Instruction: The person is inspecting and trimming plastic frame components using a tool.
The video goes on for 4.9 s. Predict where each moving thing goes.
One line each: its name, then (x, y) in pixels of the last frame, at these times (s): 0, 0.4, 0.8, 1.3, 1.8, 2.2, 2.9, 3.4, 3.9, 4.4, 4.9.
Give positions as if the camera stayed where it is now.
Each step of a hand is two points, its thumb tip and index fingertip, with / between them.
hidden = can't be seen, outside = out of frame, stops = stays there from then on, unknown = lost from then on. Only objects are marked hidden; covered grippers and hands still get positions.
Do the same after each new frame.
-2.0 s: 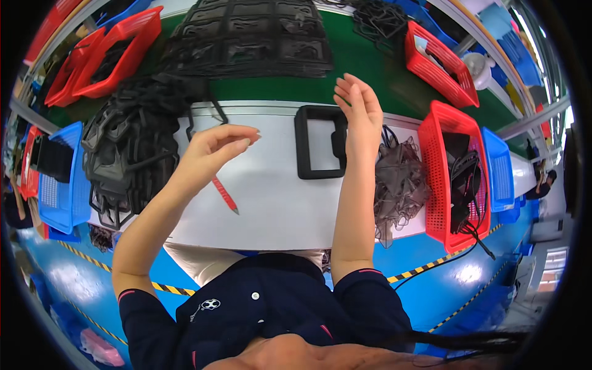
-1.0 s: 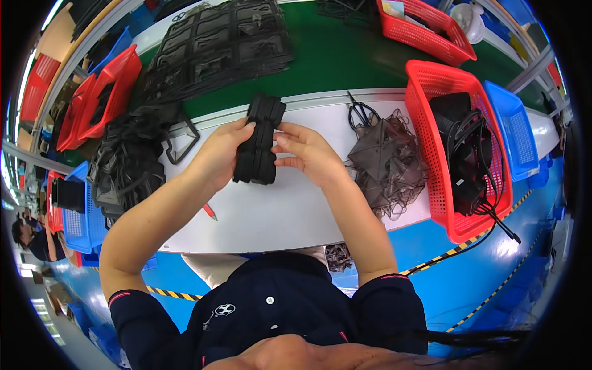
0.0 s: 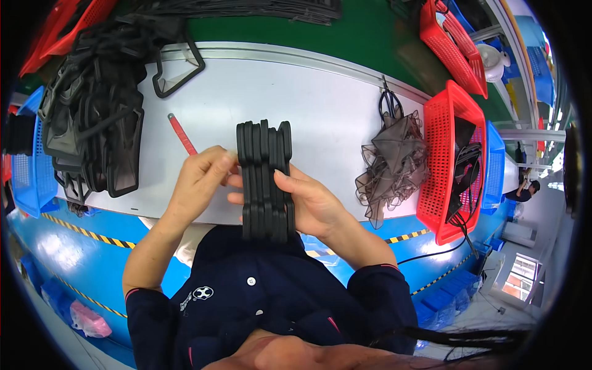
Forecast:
stack of black plastic frames: (266, 180) (265, 189) (275, 197) (280, 199) (259, 203) (223, 215) (120, 260) (112, 263) (113, 274) (142, 284) (156, 292)
left hand: (232, 155)/(240, 167) (268, 130)/(284, 125) (280, 169)/(302, 125) (246, 219)/(256, 170) (232, 234)/(241, 197) (205, 247)/(207, 217) (142, 300)/(116, 276) (150, 291)/(114, 268) (130, 296)/(110, 283) (149, 276)/(108, 279) (137, 285)/(123, 282)
right hand: (279, 168)/(248, 158) (279, 182)/(246, 163) (273, 181)/(247, 175) (277, 195)/(254, 173) (245, 211)/(235, 184) (207, 230)/(197, 208) (116, 253)/(108, 227) (107, 260)/(98, 239) (114, 271)/(104, 252) (178, 296)/(172, 295) (196, 301)/(192, 297)

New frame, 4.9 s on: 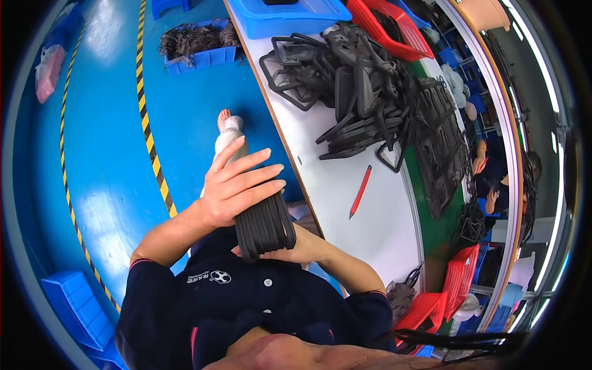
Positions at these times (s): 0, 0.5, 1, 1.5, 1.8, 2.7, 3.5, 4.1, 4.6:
stack of black plastic frames: (264, 217) (323, 192) (437, 135) (439, 104) (445, 65) (231, 248) (218, 222) (234, 96) (305, 0)
left hand: (270, 196)/(279, 182) (311, 160)/(352, 132) unknown
right hand: (256, 257)/(250, 249) (313, 244)/(281, 217) (450, 166)/(409, 99) (461, 169)/(426, 74) (271, 208)/(347, 130) (232, 286)/(215, 274) (222, 282)/(216, 273) (238, 162)/(233, 147) (332, 15)/(323, 8)

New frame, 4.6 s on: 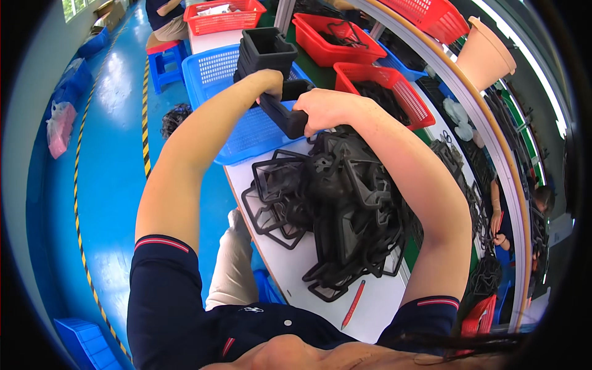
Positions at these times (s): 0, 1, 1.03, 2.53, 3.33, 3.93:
stack of black plastic frames: (285, 106) (284, 122) (284, 122) (289, 122) (289, 120) (284, 120)
left hand: (274, 105)/(267, 98) (273, 102)/(273, 101) (273, 102)/(273, 101) (277, 105)/(278, 99) (263, 121)/(256, 119) (261, 110)/(270, 105)
right hand: (312, 134)/(303, 123) (295, 141)/(284, 132) (295, 141)/(283, 132) (295, 121)/(291, 118) (308, 114)/(309, 111) (277, 133)/(283, 131)

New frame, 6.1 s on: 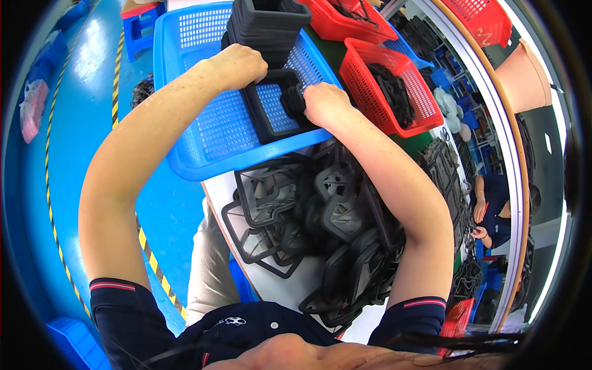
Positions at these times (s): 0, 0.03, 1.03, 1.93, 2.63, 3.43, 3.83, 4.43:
left hand: (246, 76)/(253, 78) (246, 76)/(253, 78) (209, 67)/(216, 61) (259, 19)/(261, 5) (267, 15)/(266, 7) (253, 18)/outside (259, 22)/outside (448, 234)/(482, 204)
right hand: (317, 107)/(313, 104) (317, 107)/(312, 104) (321, 97)/(334, 80) (304, 15)/(309, 11) (304, 8)/(311, 11) (295, 2)/(303, 10) (304, 1)/(311, 11) unknown

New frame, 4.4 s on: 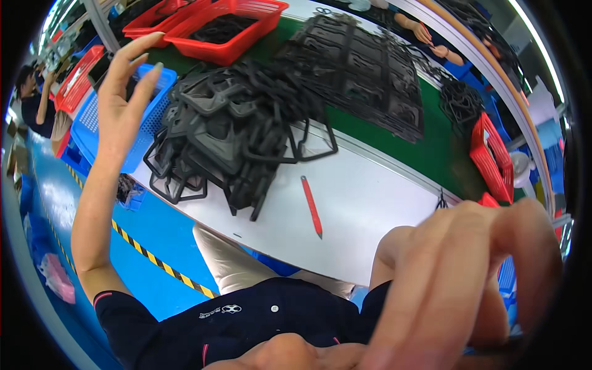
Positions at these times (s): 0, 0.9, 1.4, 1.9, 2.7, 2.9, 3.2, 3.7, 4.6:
single black plastic frame: (310, 137) (370, 220) (394, 209) (354, 238) (364, 243) (363, 242) (362, 245) (352, 250) (411, 221)
red trimming knife: (312, 206) (312, 206) (313, 193) (414, 212) (395, 228) (388, 229) (384, 231) (378, 232) (429, 227)
left hand: (155, 69)/(157, 38) (320, 183)/(319, 164) (348, 170)/(330, 137) (320, 208)/(325, 212) (332, 224)/(340, 228) (330, 224)/(338, 227) (334, 227)/(339, 231) (326, 227)/(332, 232) (372, 220)/(376, 215)
right hand: (458, 347)/(510, 306) (350, 234)/(352, 223) (317, 202)/(321, 194) (400, 216)/(400, 213) (365, 230)/(358, 222) (359, 232)/(352, 226) (359, 231)/(349, 230) (354, 238)/(342, 241) (427, 242)/(431, 240)

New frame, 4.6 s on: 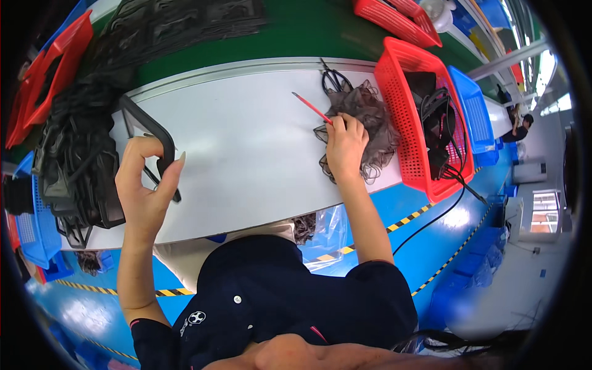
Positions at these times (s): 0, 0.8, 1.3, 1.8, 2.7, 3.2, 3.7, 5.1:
single black plastic frame: (151, 148) (212, 150) (211, 151) (203, 150) (193, 178) (202, 184) (191, 159) (185, 176)
red trimming knife: (314, 109) (291, 62) (338, 88) (360, 71) (208, 145) (210, 163) (402, 107) (231, 176)
black scissors: (333, 80) (327, 66) (302, 56) stops
pile of translucent gray trimmings: (361, 131) (363, 120) (357, 123) (351, 126) stops
left hand: (175, 160)/(166, 154) (197, 186)/(207, 169) (199, 171)/(190, 155) (185, 175)/(148, 143) (159, 176)/(170, 166) (176, 180)/(176, 165) (149, 182)/(150, 179) (193, 204)/(193, 167)
right hand: (329, 125)/(334, 121) (303, 73)/(310, 70) (353, 103)/(357, 106) (356, 96)/(354, 90) (183, 169)/(176, 167) (185, 170)/(182, 165) (376, 100)/(375, 97) (224, 181)/(217, 186)

